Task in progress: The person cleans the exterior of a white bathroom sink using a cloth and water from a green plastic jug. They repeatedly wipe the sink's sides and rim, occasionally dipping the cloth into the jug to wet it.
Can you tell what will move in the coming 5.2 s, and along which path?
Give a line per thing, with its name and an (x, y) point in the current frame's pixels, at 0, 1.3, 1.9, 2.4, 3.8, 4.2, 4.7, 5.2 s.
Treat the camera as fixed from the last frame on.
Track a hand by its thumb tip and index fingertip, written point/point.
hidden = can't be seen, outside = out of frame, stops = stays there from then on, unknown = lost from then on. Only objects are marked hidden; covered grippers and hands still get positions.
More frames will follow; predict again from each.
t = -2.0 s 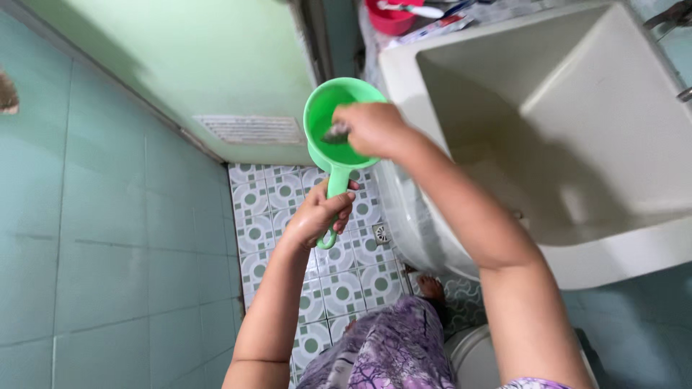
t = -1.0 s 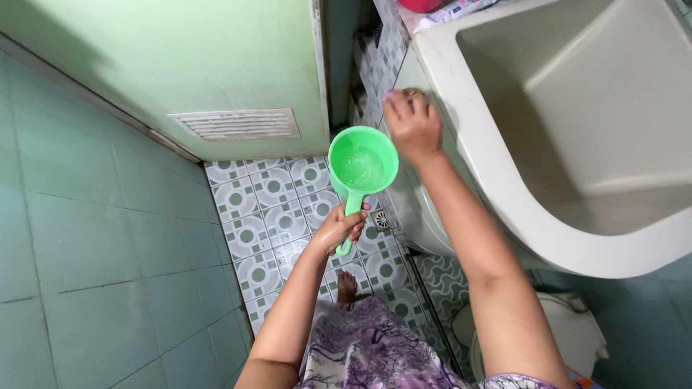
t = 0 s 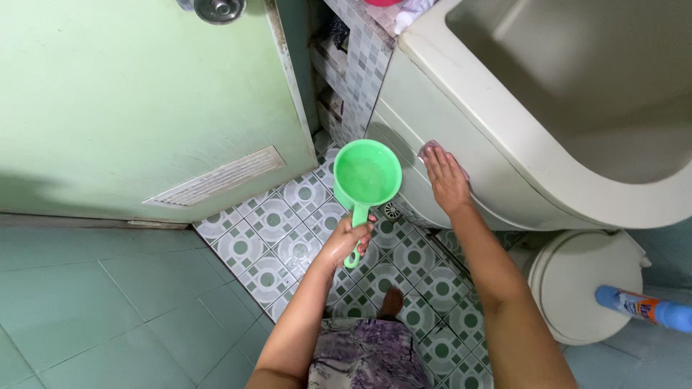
green plastic jug: (367, 176) (361, 177) (359, 189) (374, 190) (373, 187) (373, 187) (376, 190) (368, 190)
pink-purple cleaning cloth: (435, 156) (380, 120) (379, 173) (371, 187) (380, 108) (388, 115) (425, 146) (382, 123)
left hand: (369, 229)/(373, 221) (371, 213)/(373, 207) (367, 222)/(368, 216) (377, 221)/(380, 216) (375, 217)/(378, 213) stops
right hand: (434, 179)/(427, 156) (380, 143)/(376, 126) (385, 178)/(381, 171) (372, 189)/(367, 188) (386, 125)/(381, 110) (393, 132)/(389, 116) (429, 163)/(424, 147) (387, 141)/(380, 126)

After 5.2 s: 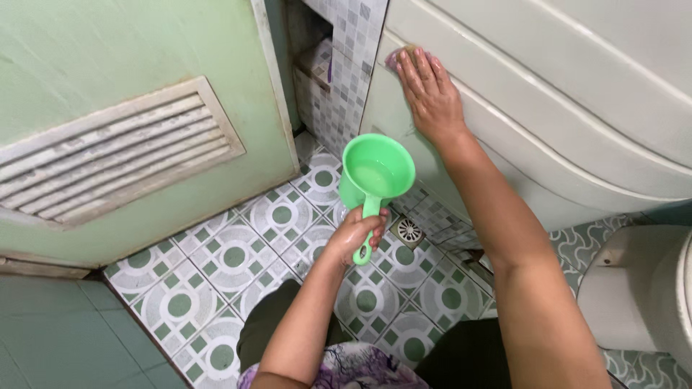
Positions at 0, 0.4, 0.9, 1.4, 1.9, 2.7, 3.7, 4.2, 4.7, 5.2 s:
green plastic jug: (377, 173) (366, 167) (346, 172) (360, 179) (370, 178) (358, 182) (375, 189) (364, 182) (385, 206) (396, 219)
pink-purple cleaning cloth: (407, 59) (395, 73) (379, 93) (389, 85) (401, 77) (397, 197) (400, 148) (423, 98) (467, 159) (445, 148)
left hand: (381, 221)/(386, 213) (372, 212)/(376, 206) (357, 218)/(360, 210) (367, 225)/(370, 217) (372, 229)/(376, 222) (370, 234)/(371, 228) (376, 237)/(380, 228) (368, 230)/(372, 222) (376, 258)/(383, 250) (383, 275)/(391, 266)
right hand: (411, 94)/(403, 63) (403, 104)/(392, 75) (387, 124)/(380, 99) (395, 117)/(386, 94) (405, 110)/(398, 86) (399, 178)/(394, 179) (401, 166)/(395, 148) (426, 127)/(420, 103) (467, 182)/(457, 157) (449, 171)/(442, 148)

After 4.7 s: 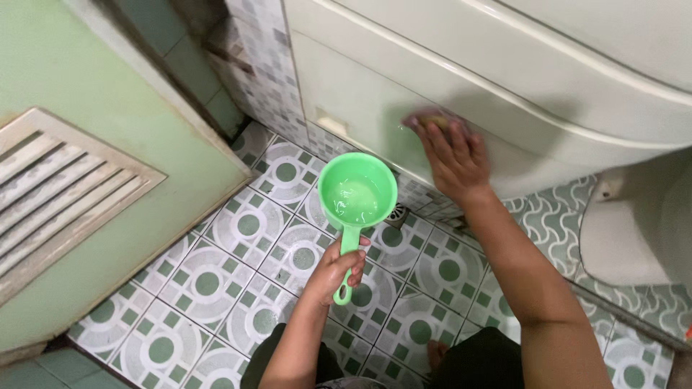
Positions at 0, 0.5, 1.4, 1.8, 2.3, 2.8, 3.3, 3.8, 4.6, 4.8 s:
green plastic jug: (357, 194) (372, 207) (431, 224) (423, 219) (369, 191) (335, 167) (397, 196) (503, 238) (459, 220) (420, 206)
pink-purple cleaning cloth: (430, 120) (404, 113) (458, 137) (501, 118) (466, 100) outside (448, 52) (685, 93) (573, 127) (489, 102)
left hand: (360, 256)/(367, 243) (372, 273)/(379, 259) (430, 290)/(436, 276) (429, 288)/(433, 272) (386, 256)/(390, 240) (363, 229)/(367, 213) (399, 271)/(407, 254) (493, 317)/(500, 298) (461, 286)/(466, 271) (435, 271)/(437, 255)
right hand: (438, 147)/(419, 121) (416, 138)/(400, 114) (475, 162)/(457, 145) (509, 143)/(505, 119) (470, 130)/(461, 98) (365, 33)/outside (467, 92)/(452, 53) (655, 129)/outside (530, 146)/(575, 123) (476, 130)/(486, 101)

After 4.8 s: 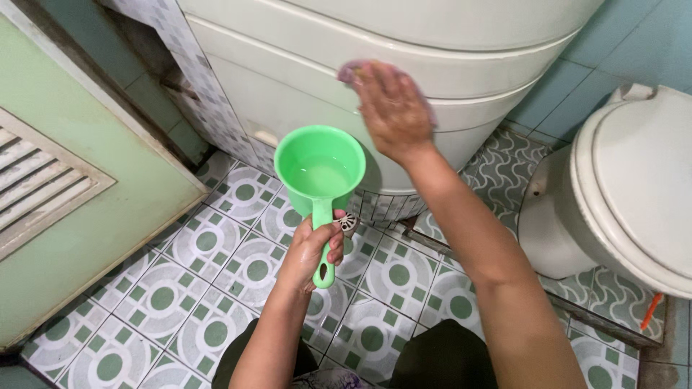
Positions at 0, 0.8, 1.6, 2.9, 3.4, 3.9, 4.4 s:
green plastic jug: (320, 169) (353, 188) (292, 175) (290, 176) (283, 179) (273, 175) (258, 169)
pink-purple cleaning cloth: (368, 79) (454, 101) (344, 172) (300, 77) (293, 92) (342, 154) (293, 124)
left hand: (336, 225)/(342, 214) (354, 246)/(365, 236) (326, 231)/(321, 221) (313, 211)/(316, 205) (307, 209)/(309, 204) (298, 207)/(300, 201) (284, 200)/(287, 193)
right hand: (366, 105)/(361, 76) (430, 119)/(452, 95) (350, 154)/(344, 161) (317, 100)/(298, 77) (313, 112)/(292, 92) (352, 173)/(334, 160) (304, 145)/(287, 130)

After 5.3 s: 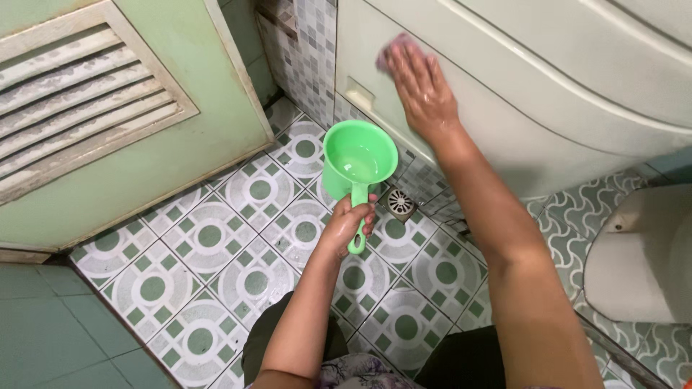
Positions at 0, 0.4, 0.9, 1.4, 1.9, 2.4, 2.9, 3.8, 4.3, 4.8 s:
green plastic jug: (359, 158) (374, 181) (383, 185) (376, 158) (380, 151) (356, 164) (362, 153) (358, 113) (380, 90) (393, 74)
pink-purple cleaning cloth: (398, 54) (452, 99) (478, 106) (397, 6) (460, 90) (394, 156) (403, 135) outside outside outside
left hand: (371, 208)/(375, 197) (378, 231)/(384, 221) (385, 236)/(391, 225) (386, 211)/(390, 202) (390, 208)/(395, 197) (394, 230)/(384, 216) (406, 213)/(399, 202) (384, 163)/(386, 154) (405, 137)/(407, 130) (417, 128)/(419, 121)
right hand: (408, 88)/(395, 58) (470, 125)/(452, 97) (488, 129)/(477, 101) (412, 40)/outside (472, 120)/(462, 87) (398, 139)/(383, 137) (396, 105)/(386, 118) outside outside outside

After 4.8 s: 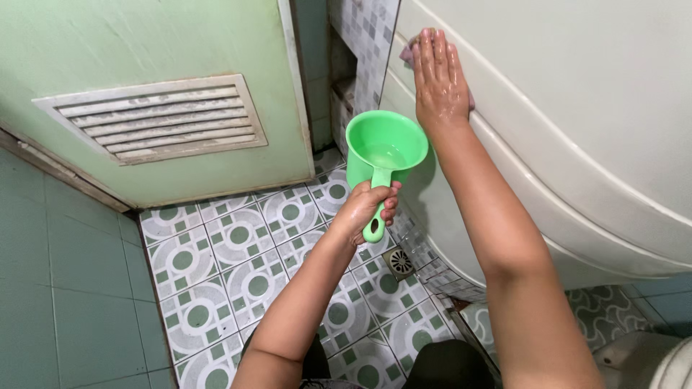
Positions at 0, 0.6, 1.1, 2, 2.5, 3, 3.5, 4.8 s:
green plastic jug: (385, 148) (378, 144) (379, 145) (372, 161) (387, 166) (374, 138) (311, 104) (503, 52)
pink-purple cleaning cloth: (419, 52) (515, 28) (527, 3) (425, 69) (429, 78) (402, 106) (378, 130) outside
left hand: (393, 191)/(397, 186) (387, 186)/(392, 181) (387, 188)/(393, 183) (383, 205)/(387, 199) (395, 211)/(400, 206) (375, 195)/(383, 188) (340, 192)/(336, 183) (580, 194)/(564, 176)
right hand: (424, 79)/(420, 43) (461, 24)/(462, 20) (463, 4)/(464, 2) (428, 91)/(425, 55) (433, 103)/(430, 68) unknown

